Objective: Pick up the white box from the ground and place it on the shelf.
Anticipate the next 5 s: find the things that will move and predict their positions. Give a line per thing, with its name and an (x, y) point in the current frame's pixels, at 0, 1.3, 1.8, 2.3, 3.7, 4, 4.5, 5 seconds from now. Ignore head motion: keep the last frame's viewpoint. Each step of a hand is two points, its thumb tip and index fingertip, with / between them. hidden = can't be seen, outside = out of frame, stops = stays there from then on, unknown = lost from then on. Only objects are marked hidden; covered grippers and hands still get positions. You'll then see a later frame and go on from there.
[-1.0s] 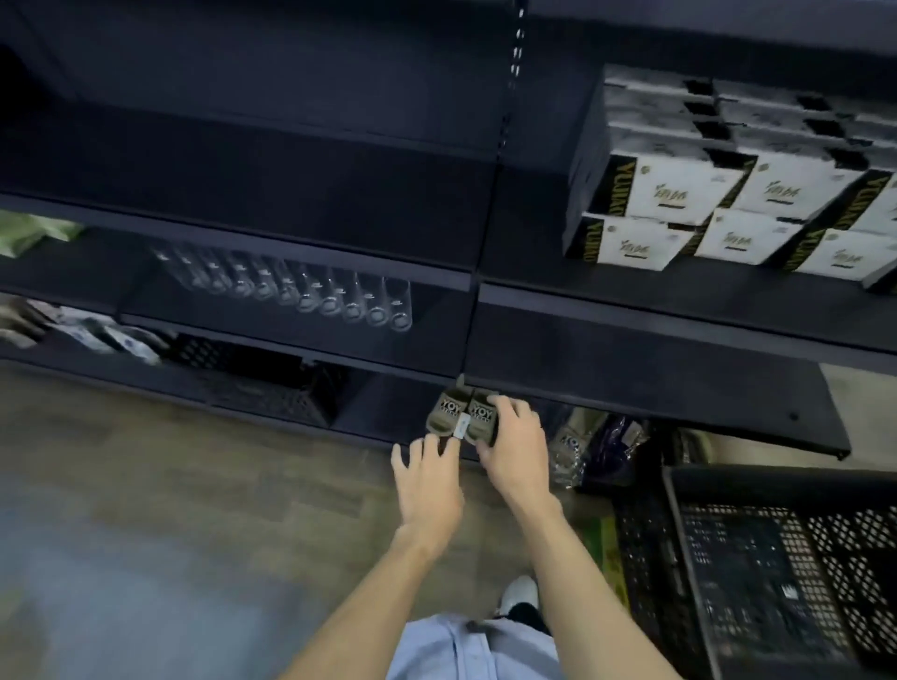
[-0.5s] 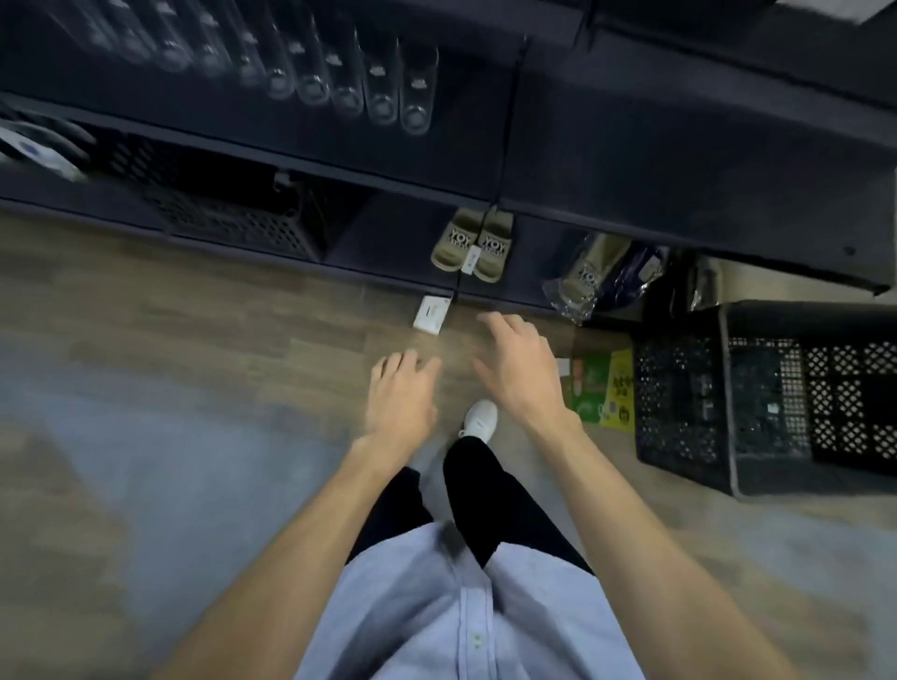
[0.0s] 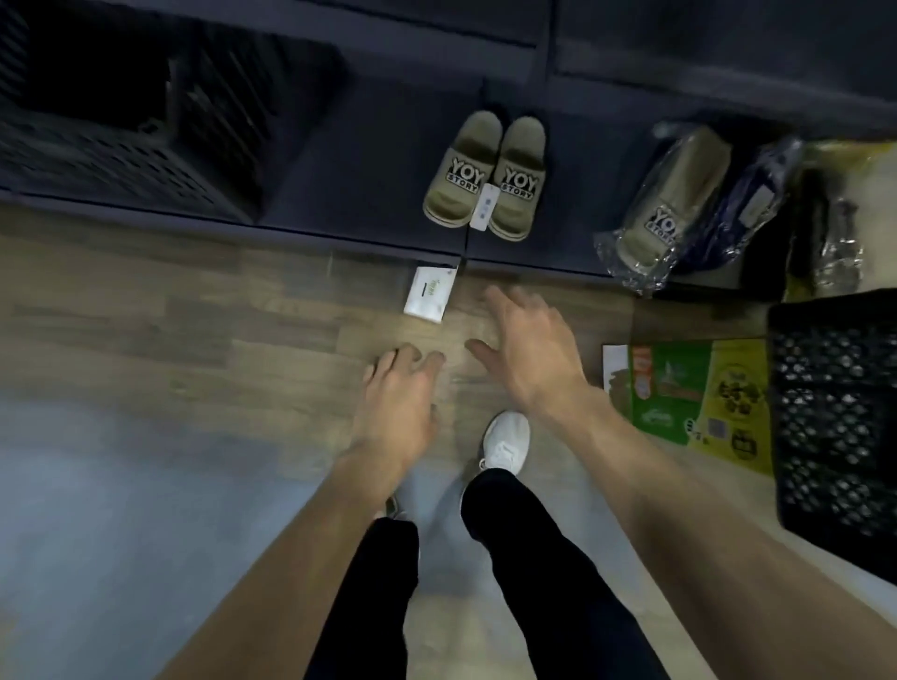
white box with black and yellow trim: (430, 293) (448, 318) (433, 322) (425, 331) hidden hidden hidden hidden
left hand: (430, 400)/(442, 348) (428, 321)/(426, 309) (423, 338)/(412, 314) (406, 335)/(400, 310) unknown
right hand: (472, 342)/(482, 297) (465, 322)/(469, 292) (452, 320)/(451, 291) (450, 320)/(455, 304) unknown

